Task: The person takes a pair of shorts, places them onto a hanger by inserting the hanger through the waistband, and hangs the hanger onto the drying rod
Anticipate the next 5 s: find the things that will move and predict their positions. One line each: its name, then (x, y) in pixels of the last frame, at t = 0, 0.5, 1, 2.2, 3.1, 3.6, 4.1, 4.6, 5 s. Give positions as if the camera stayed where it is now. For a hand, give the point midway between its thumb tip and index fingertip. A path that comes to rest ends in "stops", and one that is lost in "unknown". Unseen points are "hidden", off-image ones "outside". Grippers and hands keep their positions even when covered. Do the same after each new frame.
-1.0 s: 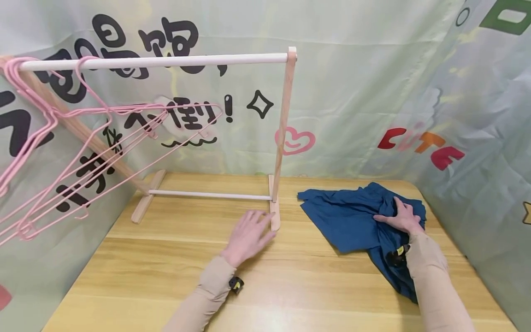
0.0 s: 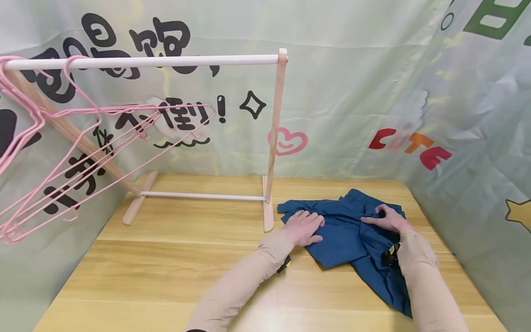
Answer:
dark blue shorts with white drawstring: (358, 232) (354, 239) (347, 240) (302, 261) (305, 247) (282, 224) (272, 246) stops
left hand: (328, 234) (331, 233) (320, 238) (263, 263) (277, 197) (237, 178) (249, 215) (246, 228) (242, 229)
right hand: (376, 218) (374, 224) (371, 218) (342, 211) (353, 190) (339, 173) (309, 214) (306, 222) (308, 222)

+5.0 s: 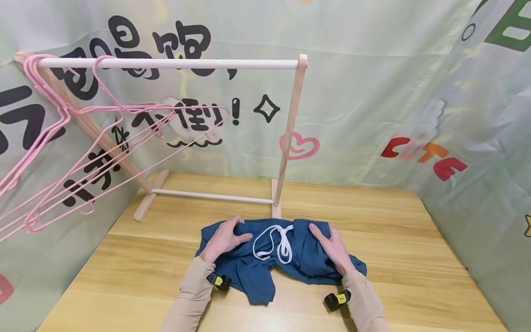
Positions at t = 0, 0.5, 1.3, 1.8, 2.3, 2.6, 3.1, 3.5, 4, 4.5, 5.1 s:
dark blue shorts with white drawstring: (278, 250) (280, 236) (289, 151) (274, 228) (274, 234) (274, 233) (277, 231) (276, 232) (277, 232) (278, 234) (278, 238)
left hand: (251, 231) (242, 202) (230, 117) (233, 211) (234, 220) (234, 211) (236, 206) (233, 203) (232, 202) (238, 212) (234, 210)
right hand: (318, 228) (333, 191) (379, 117) (330, 214) (327, 221) (329, 224) (332, 224) (330, 223) (328, 221) (328, 221) (323, 222)

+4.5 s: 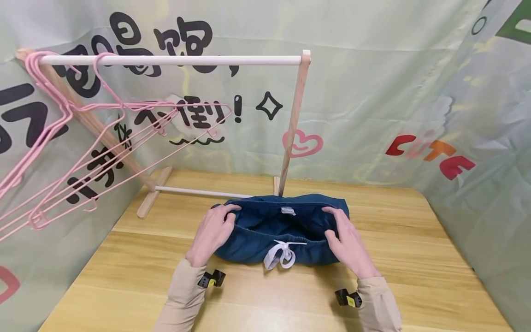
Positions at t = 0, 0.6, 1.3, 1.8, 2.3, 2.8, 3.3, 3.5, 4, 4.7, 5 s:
pink clothes hanger: (129, 145) (129, 145) (129, 145) (129, 145) (129, 145) (129, 145) (127, 145) (126, 145) (126, 143) (148, 166) (158, 187)
left hand: (240, 210) (237, 208) (180, 167) (138, 145) (113, 132) (107, 120) (113, 125) (112, 124) (109, 121) (127, 152) (140, 175)

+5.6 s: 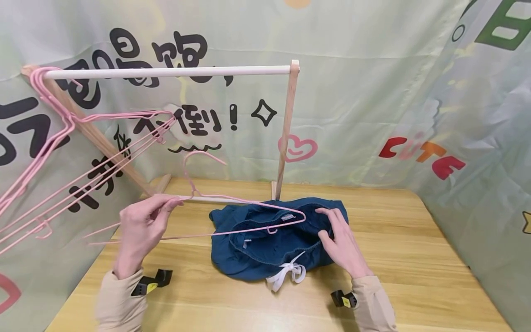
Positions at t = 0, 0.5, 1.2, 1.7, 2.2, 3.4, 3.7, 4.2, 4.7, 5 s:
dark blue shorts with white drawstring: (278, 239) (278, 239) (279, 240) (280, 242) (284, 244) (290, 248) (289, 247) (289, 249) stops
pink clothes hanger: (194, 216) (220, 219) (250, 222) (270, 226) (288, 228) (301, 232) (301, 232) (300, 231) (304, 233) (310, 231)
left hand: (182, 202) (208, 207) (237, 213) (259, 217) (277, 221) (293, 226) (291, 225) (291, 225) (294, 229) (290, 223)
right hand: (325, 220) (325, 220) (325, 219) (325, 219) (325, 219) (321, 228) (318, 226) (310, 225) (310, 232) (316, 229)

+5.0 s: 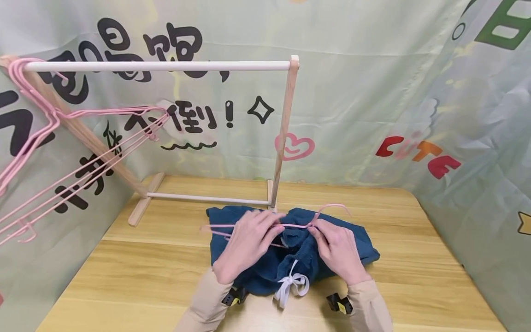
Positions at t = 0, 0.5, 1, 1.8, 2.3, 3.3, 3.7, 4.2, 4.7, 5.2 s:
dark blue shorts with white drawstring: (290, 252) (295, 248) (295, 248) (291, 247) (288, 243) (284, 238) (284, 240) (285, 243) (286, 243) (290, 242)
pink clothes hanger: (309, 232) (328, 222) (331, 222) (335, 221) (338, 220) (345, 221) (344, 222) (341, 223) (333, 225) (324, 226)
left hand: (288, 224) (275, 244) (258, 250) (238, 239) (231, 218) (225, 210) (226, 217) (230, 221) (241, 215) (257, 212)
right hand: (314, 229) (338, 218) (341, 218) (343, 218) (349, 217) (357, 217) (355, 218) (350, 222) (342, 225) (331, 227)

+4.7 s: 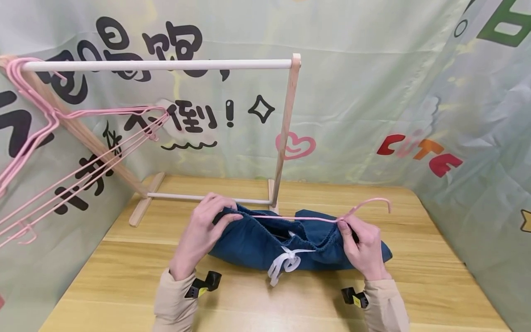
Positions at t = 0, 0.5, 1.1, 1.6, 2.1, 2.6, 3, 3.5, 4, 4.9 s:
dark blue shorts with white drawstring: (289, 243) (292, 242) (291, 247) (281, 244) (269, 234) (266, 236) (265, 232) (264, 233) (265, 245) (281, 243)
pink clothes hanger: (336, 224) (326, 226) (317, 229) (296, 220) (265, 203) (255, 200) (242, 193) (236, 190) (261, 203) (295, 206)
left hand: (243, 216) (259, 212) (281, 221) (265, 218) (235, 203) (224, 200) (210, 197) (204, 195) (228, 203) (216, 205)
right hand: (344, 224) (334, 227) (322, 225) (331, 216) (353, 212) (363, 214) (374, 219) (371, 217) (351, 207) unknown

